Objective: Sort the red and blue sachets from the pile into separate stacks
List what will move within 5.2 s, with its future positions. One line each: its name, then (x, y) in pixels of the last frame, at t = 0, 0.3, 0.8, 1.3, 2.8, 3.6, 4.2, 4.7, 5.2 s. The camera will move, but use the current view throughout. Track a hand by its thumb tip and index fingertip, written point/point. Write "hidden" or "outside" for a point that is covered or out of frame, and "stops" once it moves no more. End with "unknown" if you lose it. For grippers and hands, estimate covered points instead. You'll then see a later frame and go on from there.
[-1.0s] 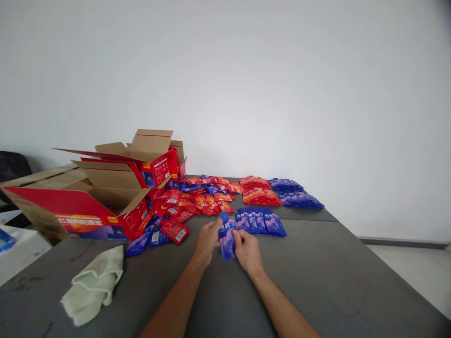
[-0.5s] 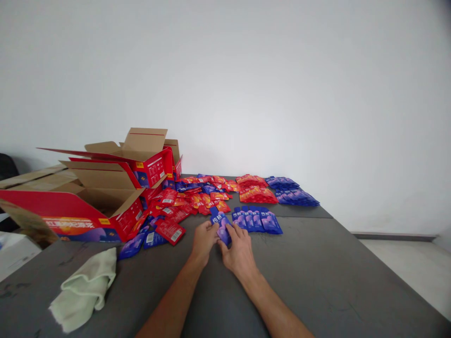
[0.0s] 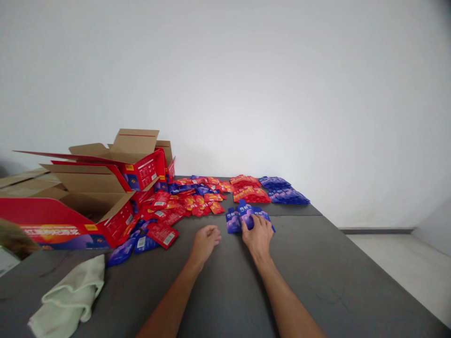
blue sachet: (146, 244) (146, 244) (146, 244) (146, 244) (157, 243) (202, 235) (213, 222) (212, 225) (213, 231)
blue sachet: (122, 253) (122, 253) (122, 253) (122, 253) (135, 253) (162, 252) stops
red sachet: (163, 235) (163, 235) (163, 235) (163, 235) (177, 232) (197, 228) stops
left hand: (219, 229)/(219, 228) (220, 236)/(221, 229) (223, 244)/(224, 235) (216, 243)/(216, 230) (160, 249)/(163, 240) (194, 238)/(197, 238) (210, 229)/(210, 235) (213, 238)/(211, 236) (216, 235)/(210, 239)
right hand: (245, 222)/(251, 215) (250, 222)/(256, 217) (249, 222)/(257, 218) (234, 227)/(238, 218) (169, 252)/(166, 240) (213, 239)/(207, 225) (218, 233)/(219, 235) (216, 236)/(218, 240) (219, 231)/(220, 236)

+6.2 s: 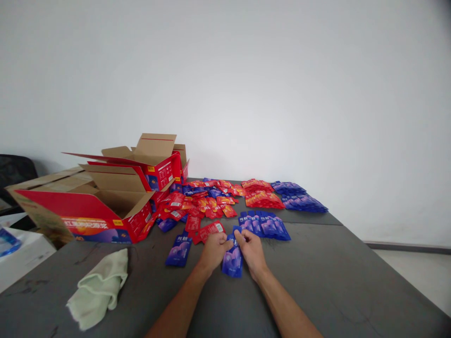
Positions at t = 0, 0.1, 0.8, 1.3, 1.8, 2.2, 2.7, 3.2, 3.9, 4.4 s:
blue sachet: (233, 256) (234, 257) (235, 252) (228, 230) (249, 219) (259, 224) (255, 222) hidden hidden hidden
blue sachet: (179, 251) (179, 251) (179, 251) (179, 251) (179, 251) (179, 251) (179, 251) (178, 252) (212, 253) (209, 253)
red sachet: (211, 231) (211, 231) (211, 231) (211, 231) (211, 231) (211, 231) (211, 231) (211, 231) (220, 228) (229, 226)
red sachet: (192, 224) (192, 224) (192, 224) (192, 224) (192, 224) (192, 224) (192, 224) (192, 224) (200, 222) (203, 226)
left hand: (235, 241)/(225, 247) (237, 243)/(227, 248) (232, 251)/(227, 254) (228, 234)/(227, 233) (230, 235)/(230, 230) (229, 236)/(229, 232) (224, 239)/(224, 230) (209, 242)/(202, 234) (209, 244)/(207, 228) (209, 236)/(207, 226)
right hand: (237, 232)/(240, 242) (237, 232)/(242, 244) (242, 229)/(243, 232) (228, 247)/(232, 231) (248, 230)/(256, 220) (257, 230)/(262, 222) (247, 232)/(250, 223) (225, 249)/(219, 238) (225, 249)/(219, 237) (227, 246)/(222, 233)

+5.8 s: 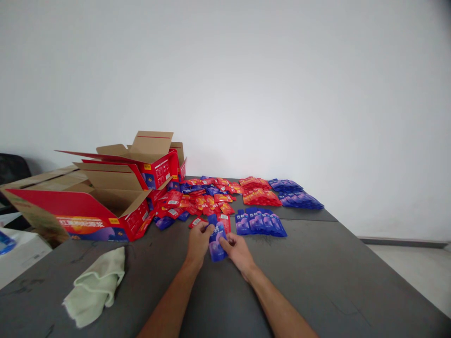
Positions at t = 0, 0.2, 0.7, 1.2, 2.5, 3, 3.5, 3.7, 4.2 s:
blue sachet: (217, 240) (219, 237) (219, 224) (219, 229) (241, 220) (249, 221) (249, 221) (249, 220) hidden
left hand: (214, 226)/(214, 230) (216, 226)/(215, 225) (224, 235)/(220, 230) (220, 226)/(220, 229) (225, 236)/(223, 225) (220, 239)/(221, 228) (220, 240)/(223, 232) (220, 240)/(223, 233) (212, 236)/(215, 227)
right hand: (220, 238)/(225, 247) (221, 238)/(223, 245) (226, 238)/(226, 242) (224, 237)/(226, 232) (241, 231)/(245, 220) (248, 230)/(251, 221) (247, 232)/(251, 223) (247, 232)/(251, 222) (221, 235)/(221, 224)

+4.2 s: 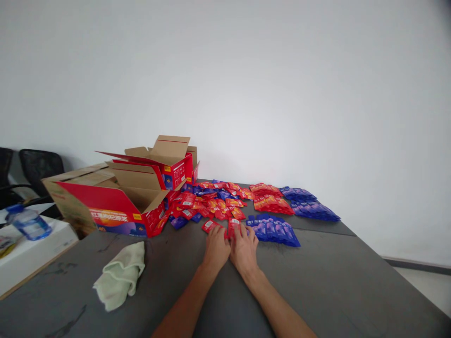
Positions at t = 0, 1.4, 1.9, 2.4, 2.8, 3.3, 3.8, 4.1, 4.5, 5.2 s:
blue sachet: (196, 218) (192, 223) (197, 239) (205, 233) (218, 230) (222, 240) (236, 229) (237, 228) (235, 226) (262, 221)
blue sachet: (179, 223) (178, 229) (181, 240) (183, 246) stops
left hand: (224, 239)/(227, 231) (186, 241)/(189, 232) (187, 252)/(189, 254) (203, 239)/(201, 231) (218, 223)/(218, 225) (226, 224)/(225, 227) (234, 241)/(233, 238) (235, 240)/(235, 237) (235, 234)/(235, 236) (238, 235)/(240, 233)
right hand: (234, 238)/(233, 228) (190, 241)/(191, 233) (201, 259)/(198, 249) (219, 264)/(210, 250) (226, 239)/(223, 232) (224, 249)/(226, 252) unknown

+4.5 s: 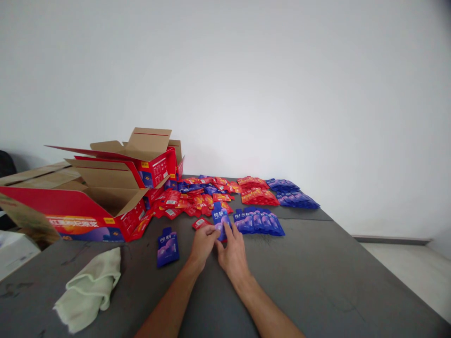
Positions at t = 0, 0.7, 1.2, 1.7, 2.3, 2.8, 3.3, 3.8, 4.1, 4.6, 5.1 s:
blue sachet: (221, 223) (249, 215) (269, 220) stops
blue sachet: (168, 248) (168, 248) (168, 248) (168, 248) (166, 249) (195, 238) (196, 229) (214, 234) (217, 236) (217, 233) (223, 231)
left hand: (222, 230)/(222, 232) (225, 231)/(227, 228) (227, 235)/(229, 231) (226, 239)/(229, 235) (197, 237)/(188, 229) (200, 241)/(195, 229) (203, 233)/(192, 220) (215, 231)/(205, 216) (218, 229)/(215, 224) (218, 225)/(219, 231) (224, 232)/(223, 237)
right hand: (221, 242)/(225, 222) (249, 224)/(254, 215) (267, 226)/(271, 220) (264, 226)/(270, 220) (220, 239)/(219, 226) (218, 246)/(215, 233) (218, 245)/(213, 235) (220, 245)/(216, 244) (221, 236)/(219, 241) (225, 231)/(226, 236) (229, 229)/(228, 238)

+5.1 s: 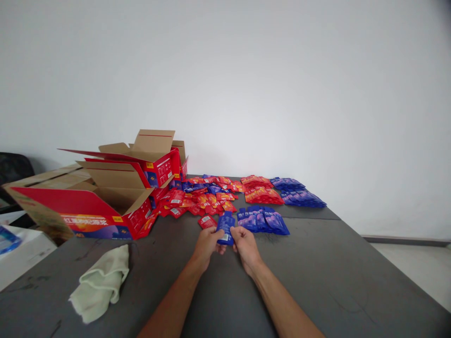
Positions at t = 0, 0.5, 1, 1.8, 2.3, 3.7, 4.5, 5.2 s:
blue sachet: (226, 229) (222, 222) (226, 228) (226, 239) (222, 231) (231, 226) (263, 214) (262, 217)
left hand: (226, 230)/(226, 235) (226, 231)/(222, 220) (231, 240)/(230, 231) (232, 243)/(232, 238) (232, 242)/(229, 228) (230, 238)/(228, 233) (258, 219)/(256, 214) (258, 232)/(260, 218)
right hand: (232, 227)/(231, 236) (228, 231)/(232, 223) (231, 229)/(230, 234) (231, 227)/(233, 236) unknown

